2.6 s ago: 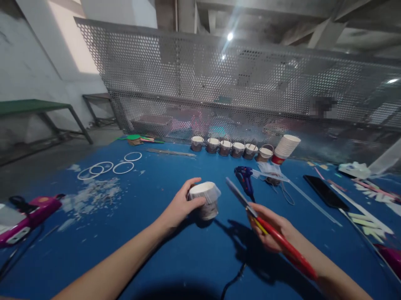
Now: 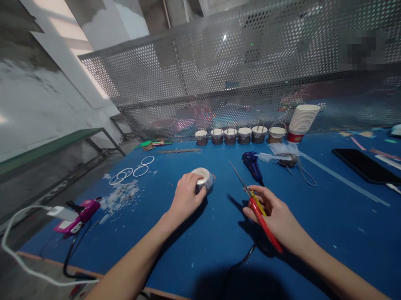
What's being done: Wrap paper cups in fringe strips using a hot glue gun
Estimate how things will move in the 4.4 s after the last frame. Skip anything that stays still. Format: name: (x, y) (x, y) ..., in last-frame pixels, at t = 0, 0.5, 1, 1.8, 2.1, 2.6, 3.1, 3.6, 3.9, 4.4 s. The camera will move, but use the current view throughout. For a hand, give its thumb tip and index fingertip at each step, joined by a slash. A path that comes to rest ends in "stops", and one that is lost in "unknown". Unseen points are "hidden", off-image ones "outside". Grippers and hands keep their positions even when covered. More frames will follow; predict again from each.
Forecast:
paper cup with white fringe: (202, 179) (208, 183) (203, 206) (225, 197) (214, 192) (223, 201) (221, 199) (213, 192) (209, 188) (204, 185)
red and yellow scissors: (253, 203) (248, 210) (246, 209) (244, 210) (249, 210) (254, 200) (254, 199) (255, 209) (250, 215) (236, 227)
left hand: (205, 187)/(207, 183) (199, 184)/(198, 186) (194, 188)/(193, 192) (228, 207)/(217, 183) (211, 198)/(210, 177) (213, 201)/(222, 187) (216, 198)/(217, 182) (210, 194)/(206, 175) (206, 188)/(199, 173) (203, 187)/(194, 172)
right hand: (240, 209)/(245, 192) (237, 219)/(240, 199) (231, 218)/(237, 200) (229, 213)/(240, 190) (233, 213)/(242, 192) (237, 202)/(248, 186) (237, 203)/(249, 187) (241, 210)/(237, 198) (243, 216)/(233, 212) (231, 232)/(230, 240)

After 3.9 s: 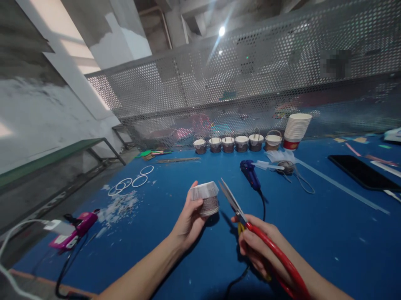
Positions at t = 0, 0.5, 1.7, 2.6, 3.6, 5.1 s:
red and yellow scissors: (247, 227) (234, 240) (232, 241) (233, 240) (235, 238) (237, 238)
left hand: (204, 199)/(197, 183) (200, 198)/(193, 182) (203, 199)/(193, 183) (202, 201)/(194, 183) (206, 206)/(198, 184) (206, 210)/(198, 183)
right hand: (239, 227)/(231, 223) (228, 245)/(228, 253) (225, 251)/(221, 248) (225, 252)/(221, 247) (226, 248)/(219, 240) (232, 248)/(227, 251)

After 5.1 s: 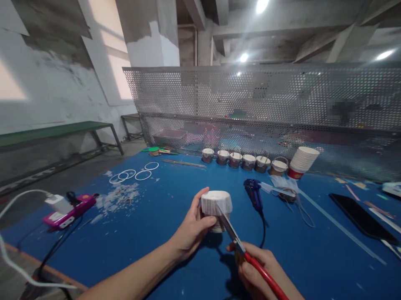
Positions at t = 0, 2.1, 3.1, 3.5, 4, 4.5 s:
paper cup with white fringe: (217, 210) (216, 216) (220, 220) stops
red and yellow scissors: (244, 253) hidden (267, 264) (263, 267) (254, 260) (259, 263)
left hand: (215, 218)/(208, 190) (212, 226)/(214, 191) (214, 235)/(218, 194) (215, 235)/(219, 195) (217, 237)/(221, 198) (217, 239)/(221, 197)

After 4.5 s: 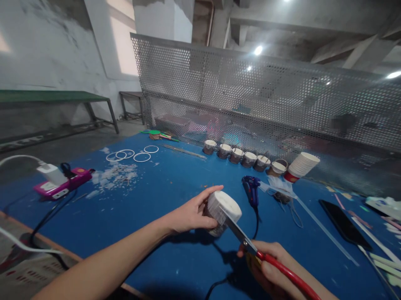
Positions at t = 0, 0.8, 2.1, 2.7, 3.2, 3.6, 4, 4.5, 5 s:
paper cup with white fringe: (223, 212) (223, 215) (220, 219) (218, 219) (216, 221) (217, 222) (216, 223) (212, 195) (208, 189)
red and yellow scissors: (256, 253) (265, 256) (261, 253) (264, 251) (265, 251) (259, 249) (258, 249) (261, 242) (235, 206)
left hand: (217, 227)/(222, 189) (216, 233)/(225, 191) (215, 233)/(225, 194) (213, 233)/(225, 194) (213, 234)/(224, 196) (211, 237)/(225, 198) (212, 236)/(225, 198) (213, 204)/(211, 175) (211, 196)/(200, 172)
right hand: (261, 262)/(238, 263) (270, 267)/(256, 275) (263, 259)/(250, 268) (263, 262)/(265, 276) (264, 264)/(279, 276) (259, 269)/(270, 270) (256, 263)/(272, 271) (251, 254)/(244, 240) (229, 205)/(230, 188)

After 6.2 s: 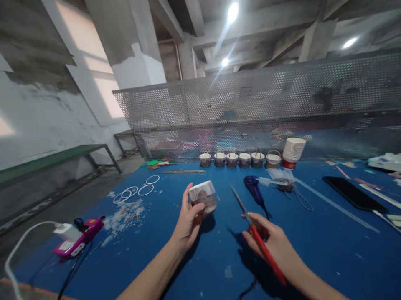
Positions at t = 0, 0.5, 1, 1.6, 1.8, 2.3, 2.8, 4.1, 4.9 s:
paper cup with white fringe: (203, 197) (221, 206) (222, 213) (222, 214) (224, 213) (217, 210) (203, 200) (206, 204) (205, 203)
red and yellow scissors: (254, 231) (244, 223) (245, 226) (246, 229) (250, 225) (250, 224) (238, 245) (236, 248) (237, 244)
left hand: (206, 202)/(192, 184) (224, 217)/(209, 196) (220, 212)/(214, 209) (222, 220)/(215, 205) (222, 220)/(214, 197) (221, 216)/(206, 192) (205, 207)/(194, 189) (205, 213)/(197, 189) (207, 213)/(195, 188)
right hand: (245, 235)/(239, 219) (230, 218)/(235, 208) (230, 221)/(233, 213) (231, 224)/(233, 216) (236, 220)/(236, 213) (236, 220)/(237, 213) (227, 256)/(223, 248) (225, 259)/(222, 243) (229, 250)/(228, 228)

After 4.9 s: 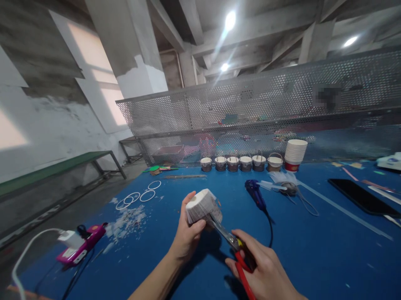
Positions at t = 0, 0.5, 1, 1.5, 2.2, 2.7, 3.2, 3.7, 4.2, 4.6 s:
paper cup with white fringe: (204, 209) (203, 209) (206, 211) (209, 213) (208, 214) (208, 214) (212, 218) (212, 218) (214, 221) (216, 225)
red and yellow scissors: (238, 253) (240, 252) (238, 252) (238, 254) (239, 256) (243, 249) (245, 247) (246, 245) (255, 243) (260, 240)
left hand: (206, 220)/(194, 194) (204, 219)/(194, 194) (209, 222)/(198, 196) (210, 224)/(200, 197) (210, 225)/(200, 197) (209, 224)/(200, 195) (210, 226)/(205, 196) (211, 226)/(205, 196) (212, 230)/(208, 197) (214, 236)/(213, 199)
right hand: (229, 258)/(228, 234) (232, 255)/(231, 233) (230, 257)/(230, 233) (229, 262)/(227, 244) (229, 263)/(229, 255) (231, 261)/(231, 259) (242, 257)/(232, 253) (241, 255)/(235, 255) (251, 255)/(255, 261) (260, 258)/(262, 257)

